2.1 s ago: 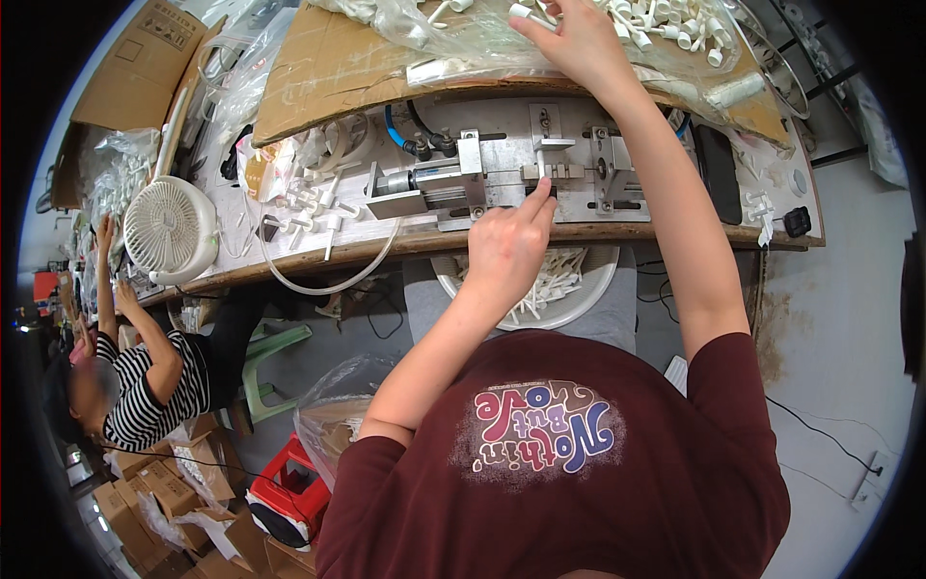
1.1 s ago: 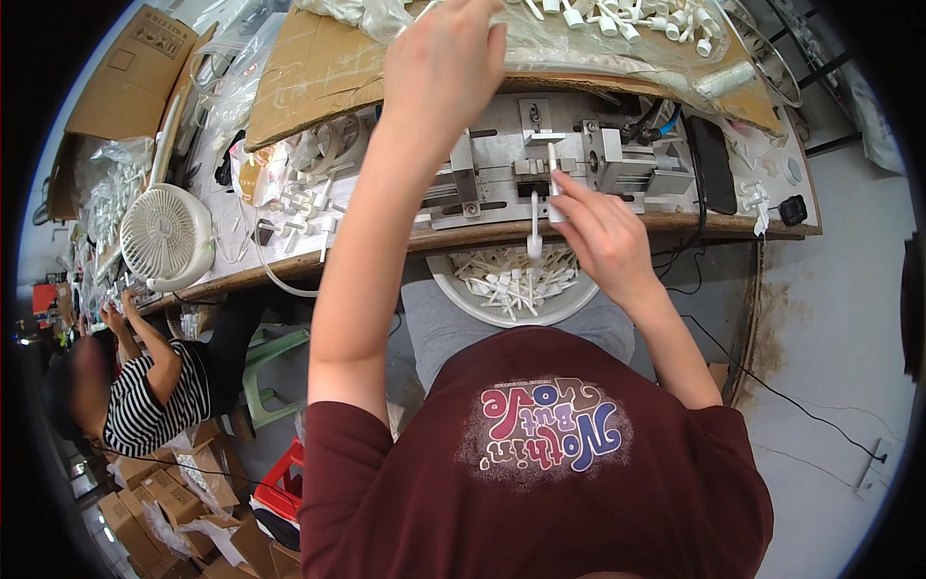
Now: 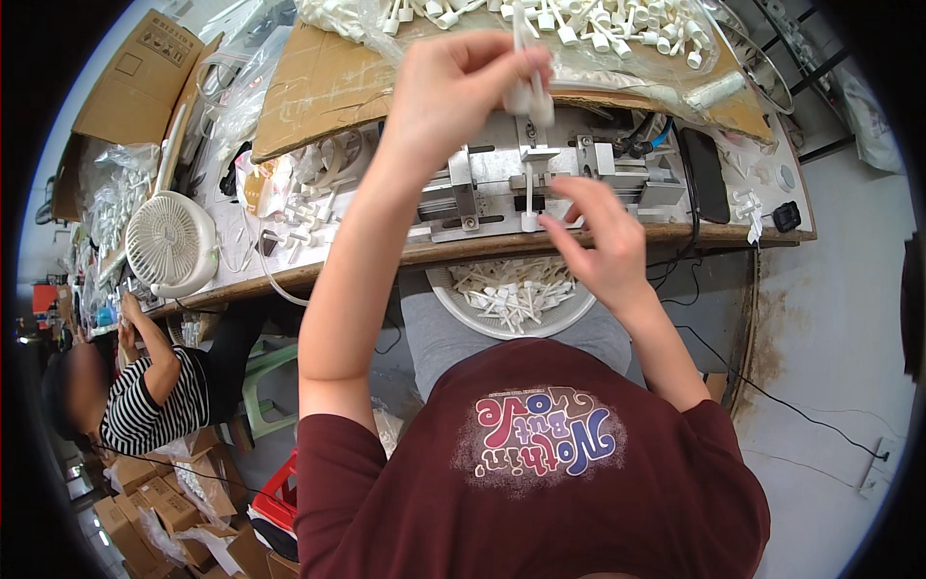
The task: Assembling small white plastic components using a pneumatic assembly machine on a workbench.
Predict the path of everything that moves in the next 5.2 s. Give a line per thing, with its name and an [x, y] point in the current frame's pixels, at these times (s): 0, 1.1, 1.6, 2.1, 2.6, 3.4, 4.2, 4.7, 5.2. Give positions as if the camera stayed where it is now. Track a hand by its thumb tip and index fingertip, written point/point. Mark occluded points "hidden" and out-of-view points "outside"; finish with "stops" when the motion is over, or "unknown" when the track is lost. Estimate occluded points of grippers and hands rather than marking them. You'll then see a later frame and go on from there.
white plastic stem with cap: [530, 200] [527, 178] [524, 172] hidden hidden hidden hidden hidden hidden
white plastic stem with cap: [530, 80] [474, 198] [500, 202] [525, 179] [531, 173] [529, 176] hidden hidden hidden
white plastic stem with cap: hidden hidden hidden hidden hidden [567, 4] [539, 202] [529, 183] [529, 180]
white plastic stem with cap: hidden hidden hidden hidden hidden [592, 6] [584, 231] [619, 227] [608, 232]
white plastic stem with cap: hidden hidden hidden hidden hidden [603, 22] [590, 260] [632, 260] [633, 260]
left hand: [540, 62]/[538, 68] [494, 211]/[499, 177] [509, 239]/[501, 201] [529, 235]/[532, 213] [537, 232]/[538, 211] [539, 236]/[538, 215] [549, 239]/[541, 203] [533, 237]/[537, 215] [536, 233]/[536, 210]
right hand: [550, 222]/[556, 188] [545, 233]/[537, 215] [538, 226]/[534, 210] [558, 20]/outside [553, 33]/[542, 27] [559, 21]/[563, 14] [557, 219]/[550, 199] [598, 207]/[588, 194] [599, 221]/[588, 188]

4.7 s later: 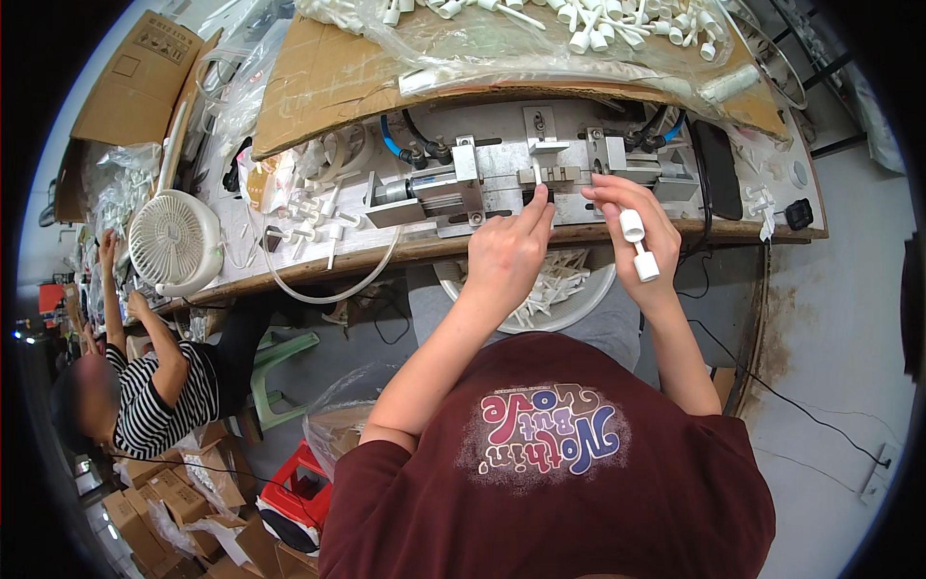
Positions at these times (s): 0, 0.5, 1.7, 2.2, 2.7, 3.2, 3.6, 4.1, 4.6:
white plastic stem with cap: [631, 224] [619, 229] [554, 218] [538, 258] [550, 230] [553, 216] [566, 271] [792, 232] hidden
white plastic stem with cap: [644, 261] [645, 260] [639, 261] [590, 264] [538, 178] [538, 173] [546, 209] hidden hidden
left hand: [543, 232]/[547, 209] [545, 228]/[546, 204] [552, 246]/[554, 219] [574, 295]/[577, 254] [542, 236]/[544, 213] [545, 226]/[542, 208] [593, 297]/[591, 250] [561, 301]/[556, 222] [535, 310]/[532, 239]
right hand: [609, 203]/[599, 190] [611, 217]/[600, 184] [599, 229]/[608, 204] [584, 214]/[583, 179] [592, 225]/[593, 191] [589, 238]/[590, 206] [592, 267]/[591, 256] [796, 230]/[797, 230] [766, 184]/[769, 181]

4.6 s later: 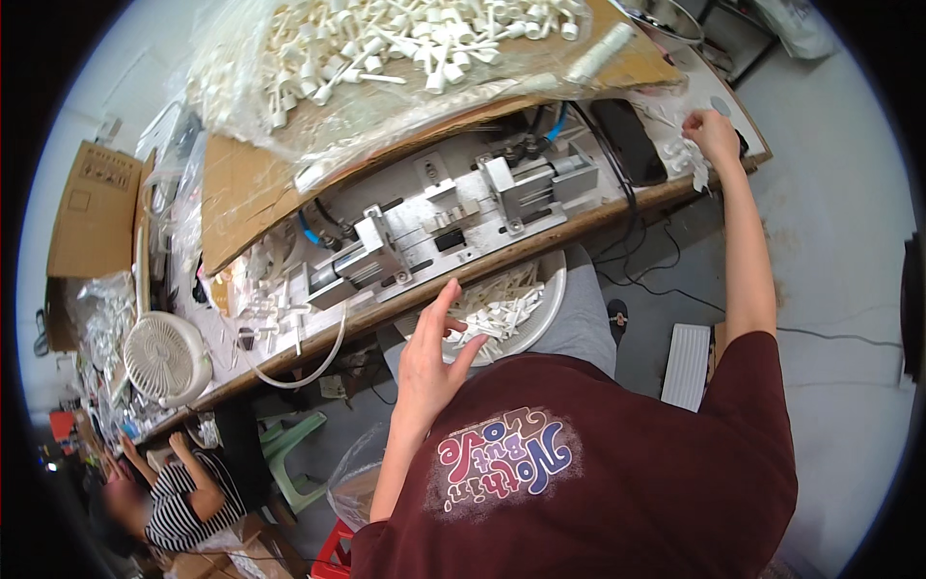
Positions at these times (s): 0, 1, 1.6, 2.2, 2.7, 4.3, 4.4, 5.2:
white plastic stem with cap: hidden hidden [434, 58] [452, 252] [447, 239] hidden hidden hidden
white plastic stem with cap: hidden hidden [392, 55] [419, 235] [503, 190] [433, 227] [435, 226] [442, 213]
left hand: [481, 342]/[452, 281] [481, 345]/[458, 294] [463, 321]/[426, 269] [468, 280]/[446, 256] [466, 276]/[443, 260] [457, 273]/[446, 253] [460, 273]/[449, 254] [467, 266]/[461, 245]
right hand: [686, 133]/[689, 128] [438, 71]/[408, 69] [415, 65]/[401, 47] [472, 268]/[436, 217] [509, 231]/[490, 205] [454, 83]/[436, 52] [455, 78]/[437, 50] [447, 82]/[439, 64]

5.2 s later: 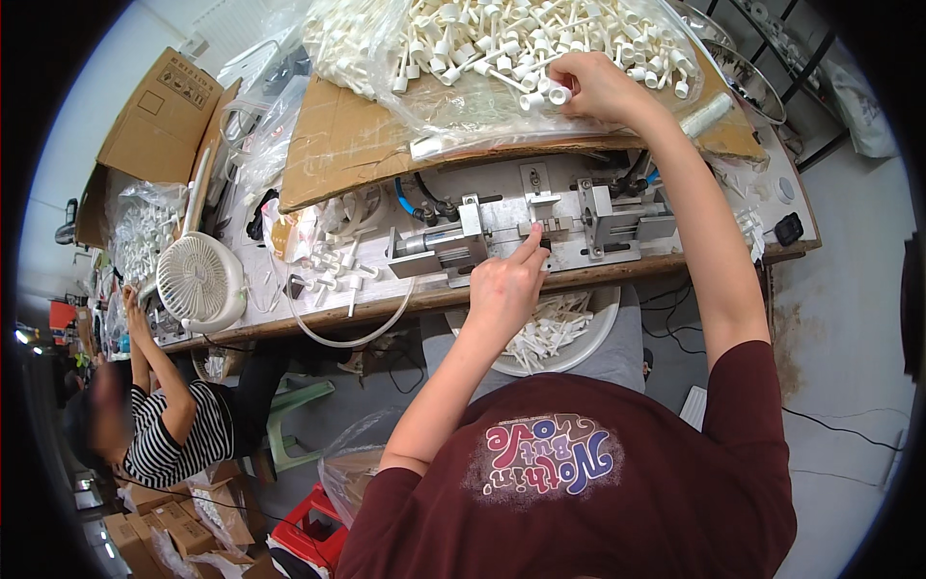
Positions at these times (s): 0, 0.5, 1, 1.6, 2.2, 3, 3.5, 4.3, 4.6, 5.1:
white plastic stem with cap: [556, 93] [547, 242] [533, 220] [536, 234] hidden hidden hidden hidden hidden hidden
white plastic stem with cap: hidden [562, 236] [608, 248] [577, 269] [534, 223] [532, 304] hidden hidden hidden hidden
white plastic stem with cap: hidden [584, 249] [626, 265] [597, 292] [590, 267] [538, 242] [534, 230] hidden hidden hidden
white plastic stem with cap: hidden hidden hidden hidden hidden hidden hidden hidden [502, 87] [536, 92]
white plastic stem with cap: hidden hidden hidden hidden hidden hidden hidden hidden [499, 94] [533, 104]
left hand: [542, 276]/[543, 255] [542, 273]/[544, 237] [540, 276]/[543, 256] [576, 295]/[570, 259] [539, 276]/[542, 256] [538, 347]/[549, 323] [548, 348]/[555, 332] [534, 355]/[542, 341] [540, 355]/[548, 341] [544, 356]/[550, 335]
right hand: [566, 102]/[563, 84] [578, 230]/[558, 207] [606, 241]/[594, 219] [585, 272]/[582, 251] [573, 291]/[589, 251] [551, 281]/[547, 266] [545, 269]/[547, 253] [546, 89]/[526, 69] [522, 102]/[525, 91] [544, 106]/[536, 90]

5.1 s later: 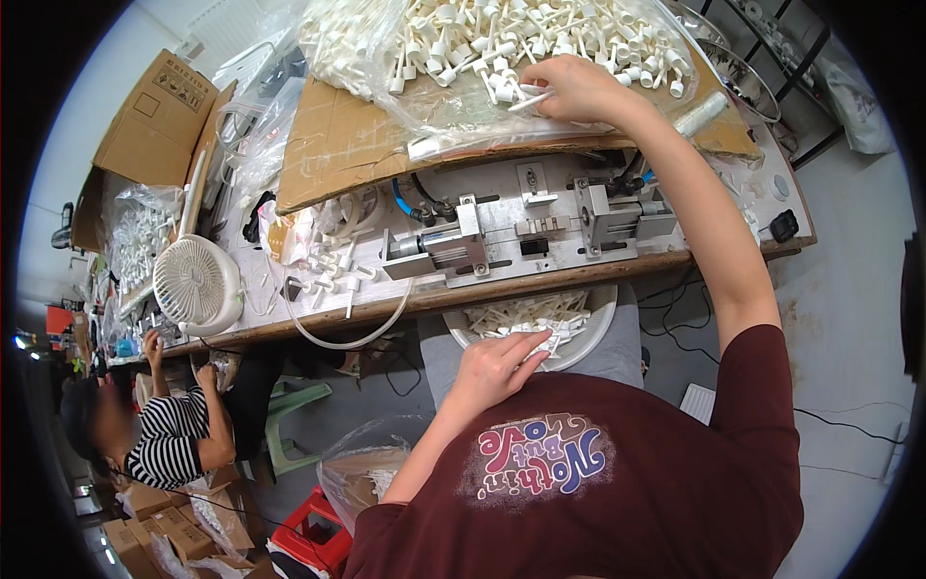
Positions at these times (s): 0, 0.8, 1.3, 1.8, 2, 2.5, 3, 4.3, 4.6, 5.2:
white plastic stem with cap: [532, 91] [576, 115] [566, 259] [533, 230] [531, 225] [532, 231] hidden hidden hidden hidden
white plastic stem with cap: [530, 103] [613, 105] [594, 244] [619, 263] [624, 264] [600, 267] [530, 228] hidden hidden hidden
white plastic stem with cap: hidden hidden hidden hidden hidden hidden hidden [594, 253] [600, 260] [560, 268]
white plastic stem with cap: hidden hidden hidden hidden hidden hidden hidden [623, 275] [628, 285] [592, 302]
left hand: [542, 354]/[548, 333] [525, 298]/[517, 257] [555, 297]/[557, 262] [536, 278]/[539, 260] [537, 274]/[540, 254] [565, 294]/[567, 263] [535, 280]/[538, 259] [536, 277]/[539, 256] [538, 273]/[541, 253] [565, 297]/[557, 263]
right hand: [541, 105]/[533, 89] [585, 80]/[580, 113] [563, 225]/[549, 243] [624, 218]/[602, 257] [637, 224]/[610, 264] [601, 242]/[594, 259] [541, 101]/[535, 79] [597, 251]/[579, 227] [601, 261]/[588, 235] [575, 275]/[570, 250]

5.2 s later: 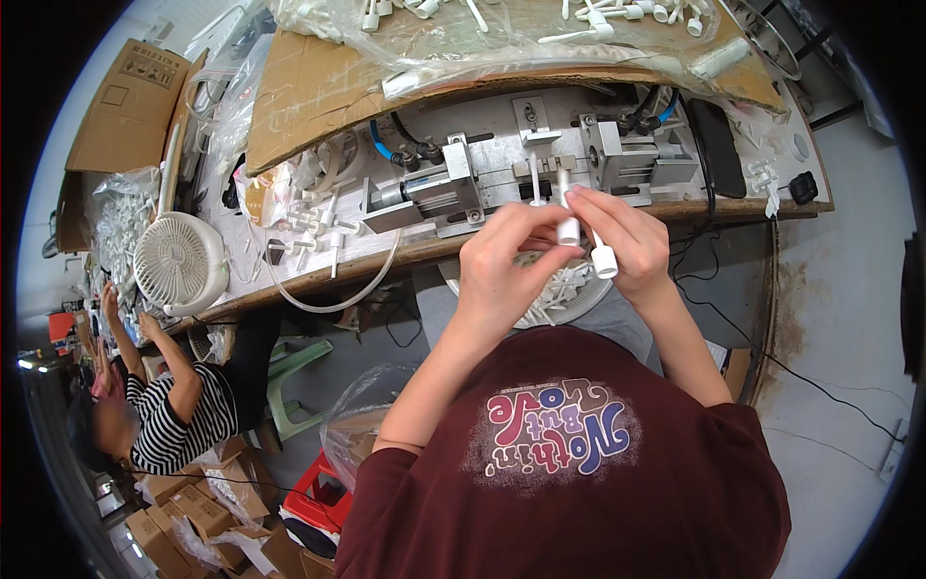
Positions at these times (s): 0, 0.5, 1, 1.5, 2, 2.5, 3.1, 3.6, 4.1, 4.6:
white plastic stem with cap: [566, 216] [531, 166] [531, 165] [549, 282] hidden hidden hidden hidden hidden hidden
white plastic stem with cap: [602, 255] [634, 227] [628, 205] [543, 193] [531, 163] [534, 250] hidden hidden hidden hidden
white plastic stem with cap: [584, 35] [584, 35] [584, 35] [584, 35] [584, 35] [584, 35] [584, 35] [555, 71] hidden hidden
left hand: [571, 249]/[562, 211] [542, 219]/[546, 195] [543, 218]/[545, 197] [554, 308]/[551, 286] [562, 322]/[559, 293] [548, 321]/[548, 297] [547, 321]/[547, 296] [577, 131]/[583, 96] [563, 130]/[571, 120] [564, 135]/[566, 132]
right hand: [582, 224]/[577, 196] [592, 243]/[617, 167] [595, 231]/[613, 181] [551, 232]/[550, 209] [541, 218]/[540, 200] outside [515, 16]/outside [519, 15]/[503, 1] [526, 14]/outside [563, 41]/[557, 19]

